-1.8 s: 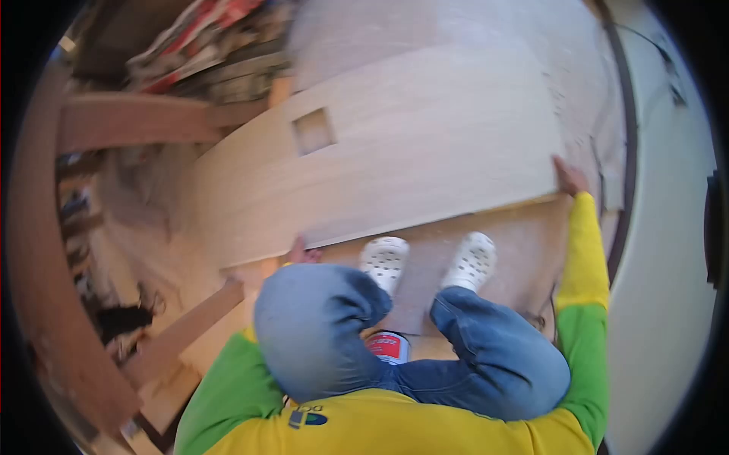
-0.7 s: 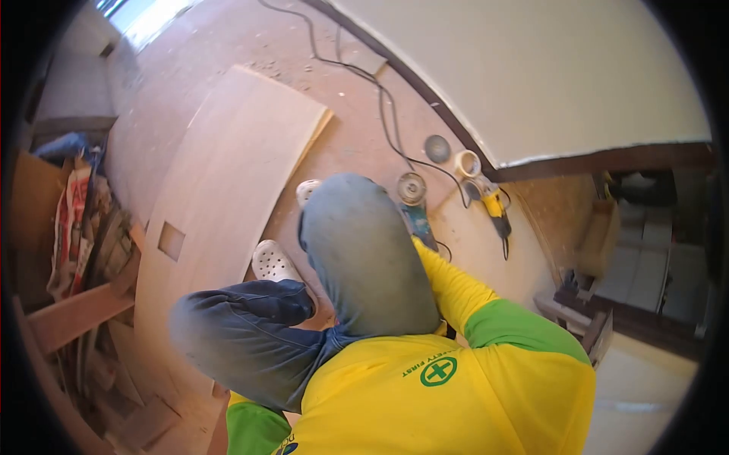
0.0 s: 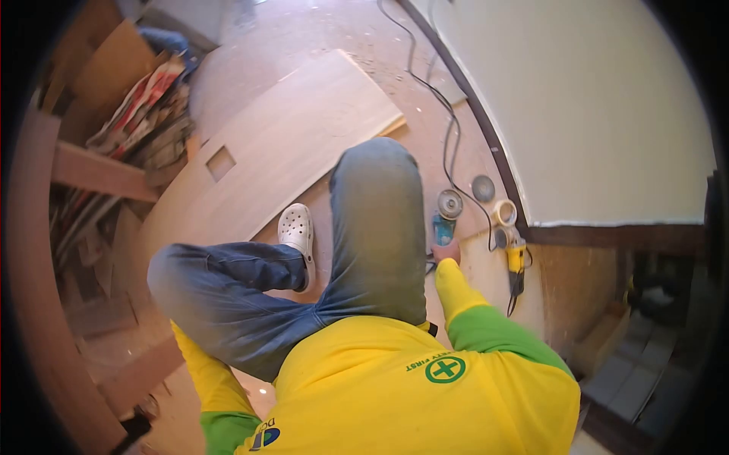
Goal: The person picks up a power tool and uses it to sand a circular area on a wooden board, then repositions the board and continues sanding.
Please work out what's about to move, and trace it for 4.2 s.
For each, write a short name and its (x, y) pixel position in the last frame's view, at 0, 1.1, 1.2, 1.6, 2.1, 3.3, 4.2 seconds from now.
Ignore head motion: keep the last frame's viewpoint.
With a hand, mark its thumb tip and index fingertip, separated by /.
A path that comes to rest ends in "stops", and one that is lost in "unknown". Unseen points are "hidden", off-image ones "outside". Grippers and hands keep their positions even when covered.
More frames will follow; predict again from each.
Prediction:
teal angle grinder: (444, 227) (311, 89) (316, 91) (379, 68) (445, 61) (460, 53) (382, 67)
left hand: (150, 262)/(166, 248) (335, 81)/(333, 82) (343, 82)/(339, 84) (398, 138)/(377, 100) (382, 184)/(379, 151) outside (388, 122)/(373, 91)
right hand: (432, 243)/(449, 236) (351, 127)/(346, 90) (352, 118)/(348, 83) (382, 97)/(402, 78) (442, 50)/(435, 58) (441, 49)/(453, 40) (383, 64)/(383, 73)

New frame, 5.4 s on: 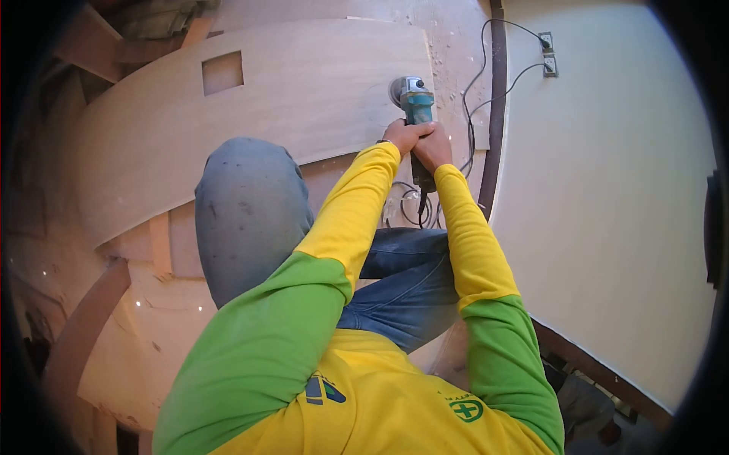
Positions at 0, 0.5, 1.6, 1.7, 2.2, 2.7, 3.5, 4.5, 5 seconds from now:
teal angle grinder: (419, 118) (404, 116) (395, 113) (394, 114) (393, 113) (393, 113) (393, 116) (394, 123) (395, 125)
left hand: (433, 121)/(418, 125) (418, 113)/(396, 125) (407, 110)/(385, 124) (407, 110)/(385, 124) (406, 109)/(385, 123) (405, 111)/(384, 124) (404, 114)/(388, 128) (404, 123)/(394, 134) (405, 130)/(398, 138)
right hand: (409, 131)/(428, 126) (397, 124)/(413, 120) unknown

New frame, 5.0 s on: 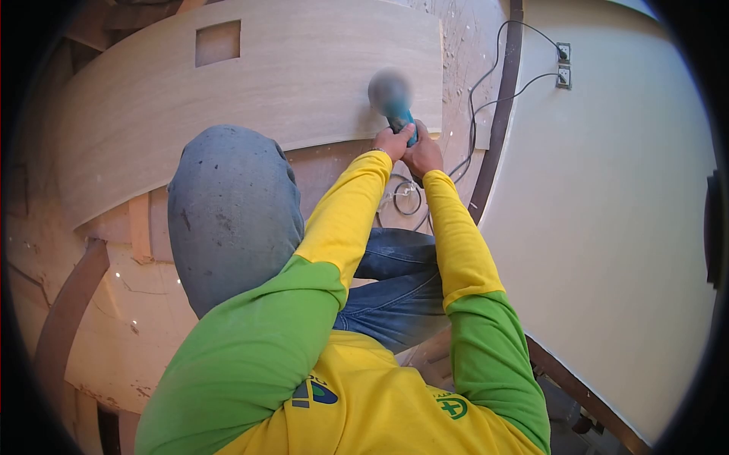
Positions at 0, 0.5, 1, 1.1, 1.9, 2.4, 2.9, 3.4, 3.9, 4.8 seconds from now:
teal angle grinder: (399, 117) (399, 118) (402, 123) (404, 126) (409, 98) (403, 94) (403, 94) (403, 93) (404, 97) (415, 116)
left hand: (409, 123)/(400, 130) (416, 124)/(409, 132) (419, 132)/(418, 136) (421, 135)/(420, 140) (419, 101)/(396, 109) (412, 97)/(390, 106) (411, 95)/(389, 104) (410, 97)/(389, 106) (410, 100)/(394, 110) (441, 129)/(423, 128)
right hand: (395, 138)/(415, 117) (402, 143)/(417, 118) (414, 153)/(422, 121) (417, 156)/(425, 125) (396, 106)/(403, 112) (390, 102)/(398, 110) (392, 101)/(400, 109) (390, 103)/(402, 109) (389, 110)/(408, 111) (425, 142)/(433, 120)

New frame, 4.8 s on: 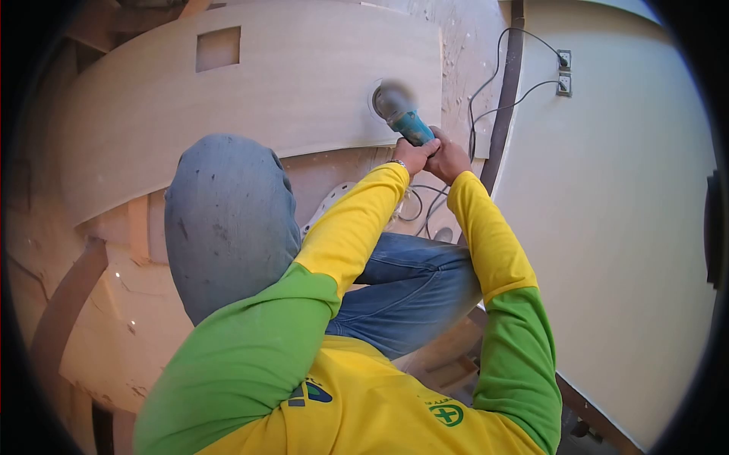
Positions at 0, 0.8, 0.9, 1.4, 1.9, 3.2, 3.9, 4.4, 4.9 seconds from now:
teal angle grinder: (410, 124) (408, 123) (408, 124) (409, 126) (412, 129) (551, 118) (516, 183) (471, 111) (419, 93)
left hand: (437, 138)/(419, 136) (435, 132)/(420, 134) (435, 132)/(421, 134) (436, 133)/(425, 136) (439, 137)/(426, 141) (508, 139)/(494, 108) (510, 215)/(479, 190) (431, 16)/(418, 19) (400, 50)/(405, 55)
right hand: (420, 151)/(429, 128) (422, 149)/(426, 125) (423, 149)/(426, 125) (427, 148)/(427, 126) (429, 149)/(430, 126) (540, 111)/(539, 112) (512, 172)/(506, 183) (460, 85)/(456, 110) (411, 72)/(407, 99)

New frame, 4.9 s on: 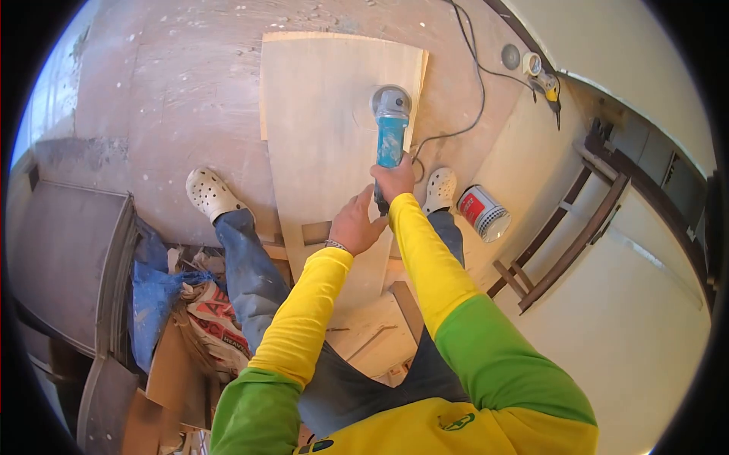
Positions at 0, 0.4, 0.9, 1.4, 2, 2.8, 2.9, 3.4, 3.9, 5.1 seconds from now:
teal angle grinder: (390, 142) (375, 143) (375, 142) (375, 140) (374, 140) (372, 142) (372, 142) (372, 146) (374, 149) (378, 131)
left hand: (384, 220)/(368, 182) (366, 212)/(346, 184) (366, 215)/(346, 184) unknown
right hand: (377, 165)/(394, 152) (363, 163)/(379, 152) (362, 161)/(378, 153) (362, 160)/(377, 152) (360, 161)/(381, 149) (362, 164)/(382, 151) (363, 165)/(382, 152) (366, 168)/(384, 152) (370, 172)/(387, 155) (360, 145)/(374, 144)

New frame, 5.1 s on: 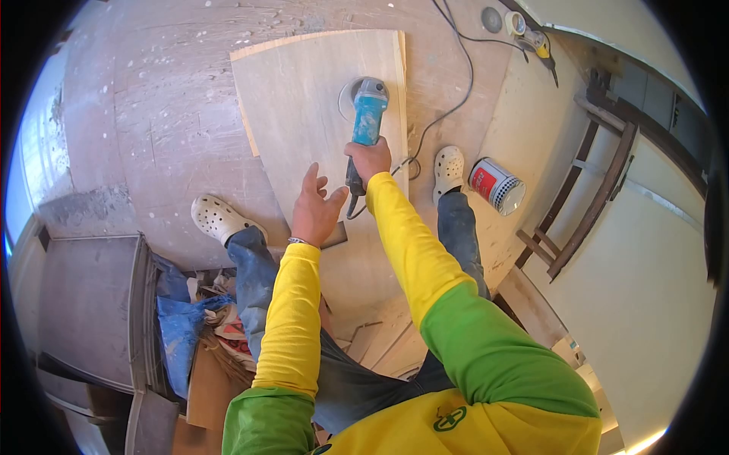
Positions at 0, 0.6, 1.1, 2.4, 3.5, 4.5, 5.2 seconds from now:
right hand: (350, 143)/(365, 138) (345, 141)/(360, 138) (345, 143)/(364, 138) (364, 162)/(381, 147) (362, 159)/(379, 140) (369, 160)/(385, 138) (370, 161)/(386, 141)

